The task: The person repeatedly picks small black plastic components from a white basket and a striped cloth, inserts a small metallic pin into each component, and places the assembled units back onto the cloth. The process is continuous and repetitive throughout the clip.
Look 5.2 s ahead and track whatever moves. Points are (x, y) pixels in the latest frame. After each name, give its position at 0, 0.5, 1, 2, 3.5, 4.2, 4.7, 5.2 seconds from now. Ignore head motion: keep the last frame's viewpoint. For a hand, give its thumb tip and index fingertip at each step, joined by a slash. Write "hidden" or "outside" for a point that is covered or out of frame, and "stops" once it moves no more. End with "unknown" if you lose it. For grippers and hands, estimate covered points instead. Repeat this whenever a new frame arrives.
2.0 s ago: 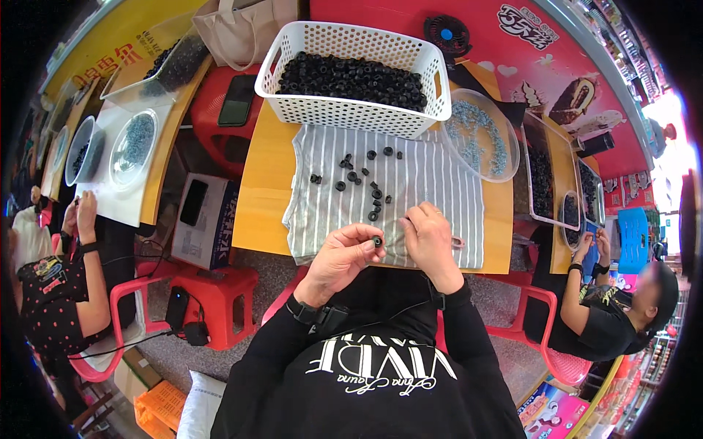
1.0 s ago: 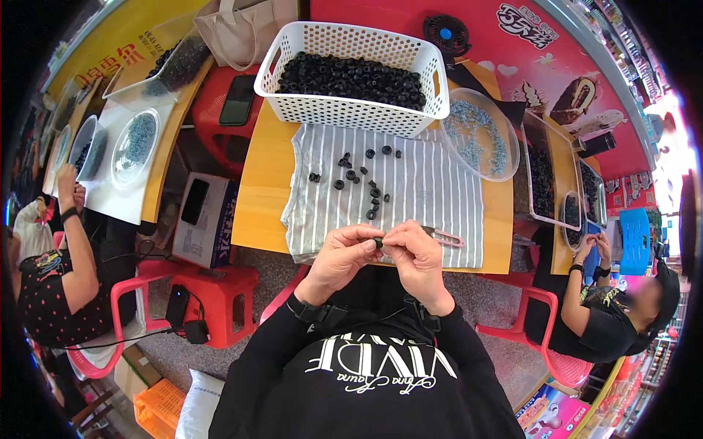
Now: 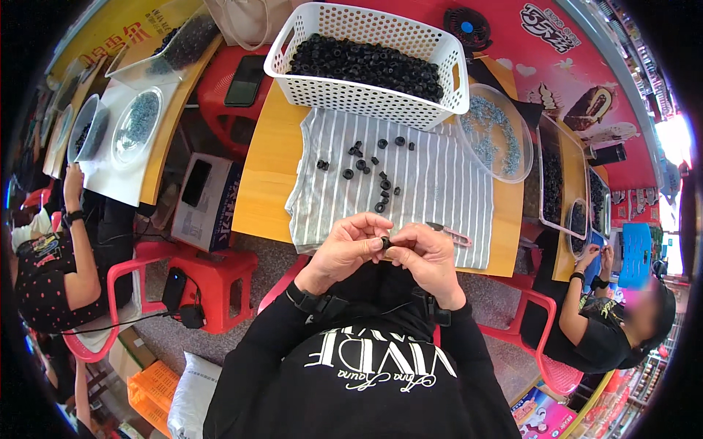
small black plastic wheel: (384, 243) (385, 247) (387, 251) (410, 243) (405, 241) (405, 267) (411, 251) (411, 235)
left hand: (378, 241)/(388, 224) (376, 245)/(382, 238) (379, 249)/(385, 243) (407, 244)/(414, 229) (398, 234)/(407, 222) (396, 259)/(408, 241) (403, 253)/(413, 242) (404, 251)/(420, 226)
right hand: (391, 250)/(390, 243) (391, 256)/(398, 252) (390, 261)/(395, 254) (405, 251)/(402, 239) (397, 253)/(407, 231) (395, 278)/(406, 257) (404, 263)/(415, 242) (410, 241)/(414, 237)

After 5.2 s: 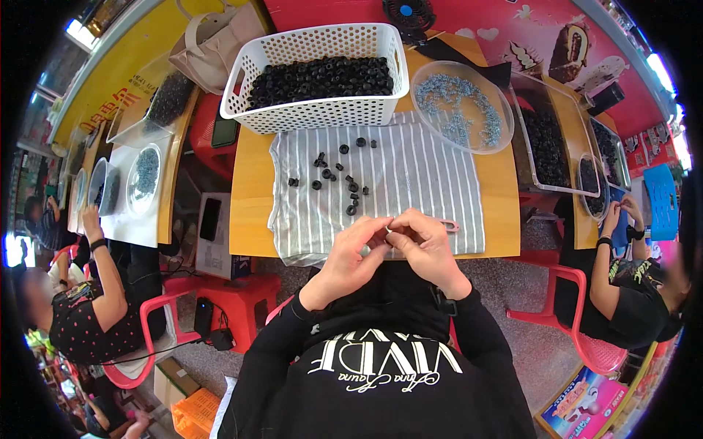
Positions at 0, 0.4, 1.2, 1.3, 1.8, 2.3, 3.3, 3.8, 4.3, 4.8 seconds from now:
small black plastic wheel: (389, 230) (389, 238) (388, 247) (387, 246) hidden hidden (394, 287) hidden hidden hidden
left hand: (386, 248)/(394, 221) (385, 249)/(389, 229) (382, 253)/(385, 247) (380, 254)/(384, 246) (437, 272)/(436, 240) (418, 260)/(420, 249) (391, 291)/(392, 276) (385, 303)/(393, 296) (374, 362)/(385, 349) unknown
right hand: (390, 237)/(393, 232) (395, 232)/(395, 232) (392, 245)/(395, 242) (391, 242)/(394, 240) (371, 246)/(372, 238) (389, 242)/(384, 242) (395, 300)/(395, 278) (388, 302)/(382, 300) (450, 257)/(446, 242) (500, 172)/(503, 156)

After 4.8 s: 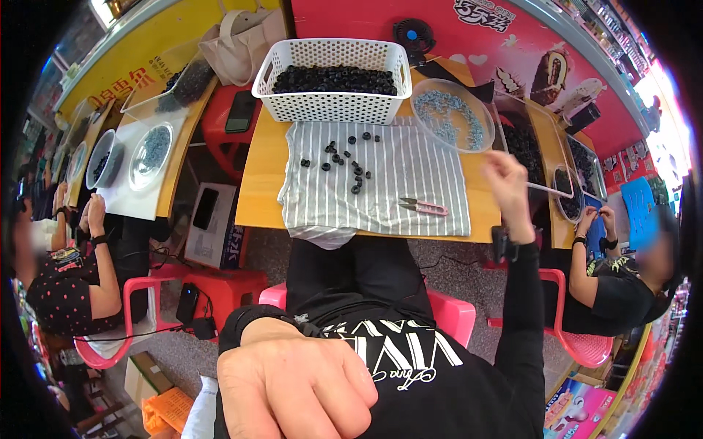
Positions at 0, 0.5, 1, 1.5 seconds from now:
small black plastic wheel: (368, 175) (368, 176) (373, 188) (379, 201)
left hand: outside (383, 393)/(384, 388) (390, 218)/(401, 196) (379, 212)/(383, 199)
right hand: (484, 167)/(486, 154) (376, 185)/(374, 173) (378, 213)/(380, 202) (402, 208)/(399, 196)

